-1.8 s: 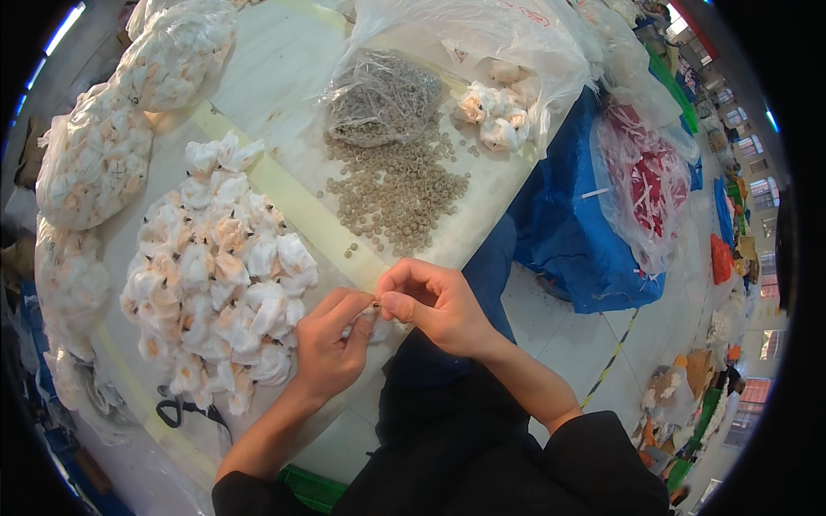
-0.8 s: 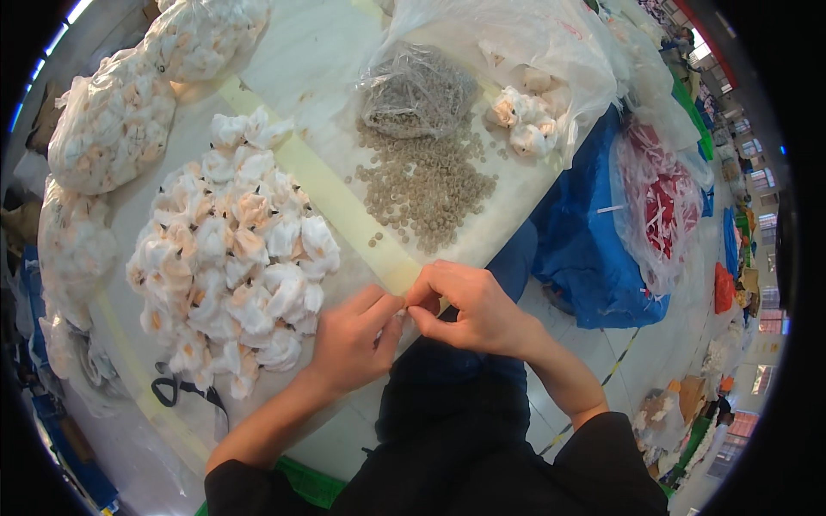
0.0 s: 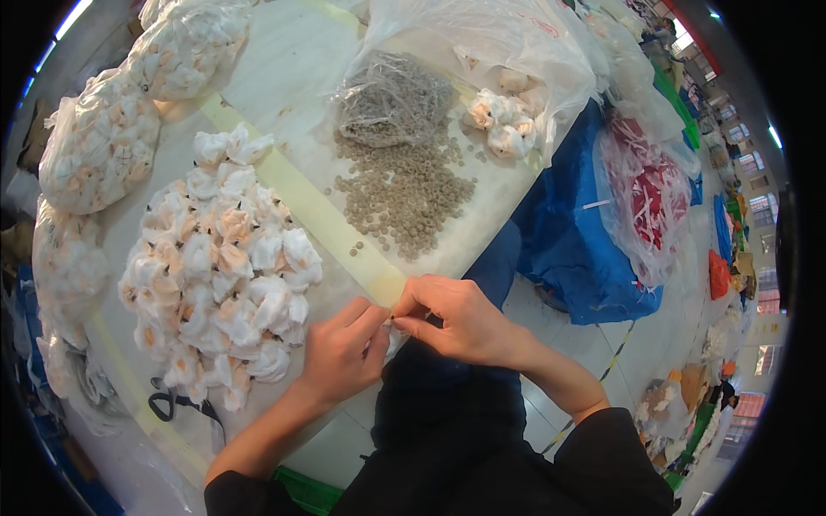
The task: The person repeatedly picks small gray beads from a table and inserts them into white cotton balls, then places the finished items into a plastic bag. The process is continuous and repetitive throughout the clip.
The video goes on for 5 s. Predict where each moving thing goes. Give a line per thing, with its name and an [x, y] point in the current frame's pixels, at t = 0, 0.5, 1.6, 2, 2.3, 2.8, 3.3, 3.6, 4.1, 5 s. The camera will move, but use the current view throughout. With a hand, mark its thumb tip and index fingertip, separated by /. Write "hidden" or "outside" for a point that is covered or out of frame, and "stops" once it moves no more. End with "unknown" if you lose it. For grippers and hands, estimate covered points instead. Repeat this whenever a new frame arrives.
white and peach fabric piece: [383, 330] [389, 338] [370, 302] [373, 302] [365, 299] [361, 298] [362, 304] [366, 304] [365, 320] [348, 321]
left hand: [381, 328]/[386, 322] [379, 330]/[387, 324] [372, 322]/[371, 293] [369, 321]/[365, 285] [368, 320]/[349, 273] [362, 312]/[350, 267] [356, 310]/[358, 287] [355, 315]/[369, 298] [384, 320]/[378, 281] [358, 319]/[358, 320]
right hand: [401, 324]/[406, 316] [398, 327]/[406, 320] [388, 321]/[394, 306] [383, 304]/[387, 280] [382, 307]/[387, 285] [380, 302]/[380, 273] [382, 296]/[382, 287] [379, 298]/[384, 288] [381, 311]/[389, 311] [365, 276]/[364, 267]

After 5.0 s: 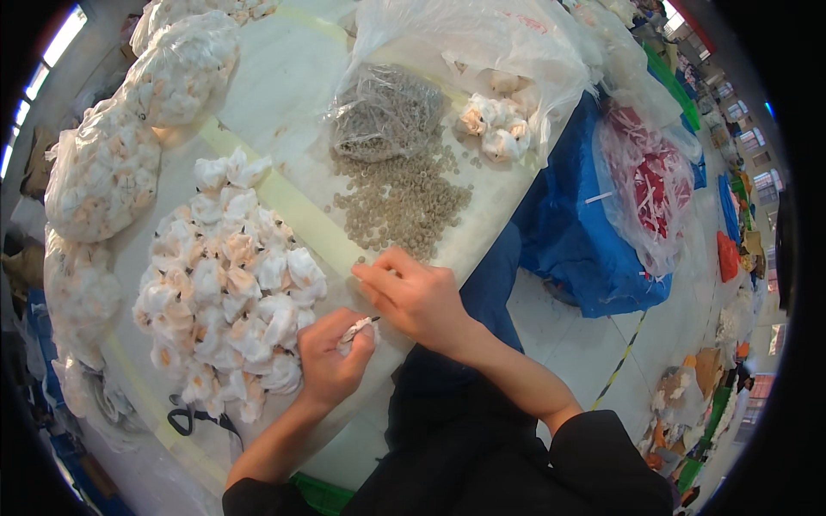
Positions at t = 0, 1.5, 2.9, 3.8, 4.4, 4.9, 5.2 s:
small gray bead: hidden hidden hidden hidden [385, 288] [381, 311] [381, 320]
right hand: [370, 288]/[368, 279] [414, 207]/[415, 182] [395, 222]/[396, 212] [393, 221]/[393, 214] [393, 285]/[387, 282] [390, 314]/[382, 307] [389, 325]/[392, 317]

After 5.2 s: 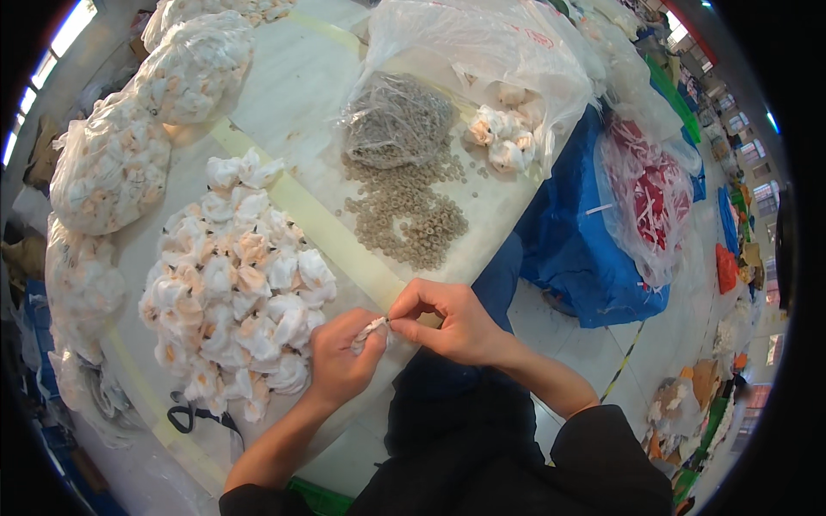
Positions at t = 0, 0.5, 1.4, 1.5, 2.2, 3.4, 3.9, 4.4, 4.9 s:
right hand: [395, 326]/[398, 318] [396, 327]/[396, 318] [404, 331]/[404, 319] [404, 331]/[404, 319] [401, 335]/[402, 322] [436, 267]/[439, 260] [443, 263]/[443, 247] [446, 239]/[446, 221] [439, 240]/[442, 226]

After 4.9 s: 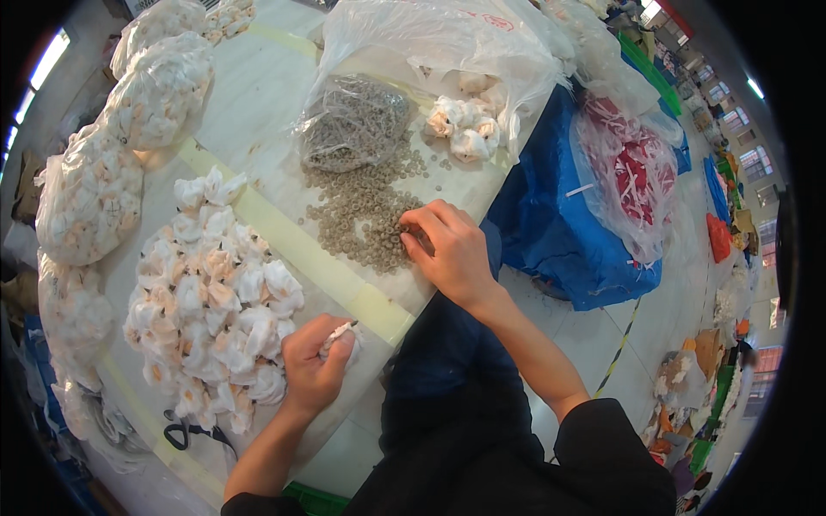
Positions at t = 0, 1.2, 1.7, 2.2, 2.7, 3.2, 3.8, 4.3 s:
right hand: [407, 239]/[408, 224] [394, 244]/[393, 233] [384, 243]/[387, 232] [372, 244]/[370, 233] [371, 242]/[371, 236] [363, 307]/[361, 302] [359, 319]/[358, 308] [364, 324]/[358, 318]

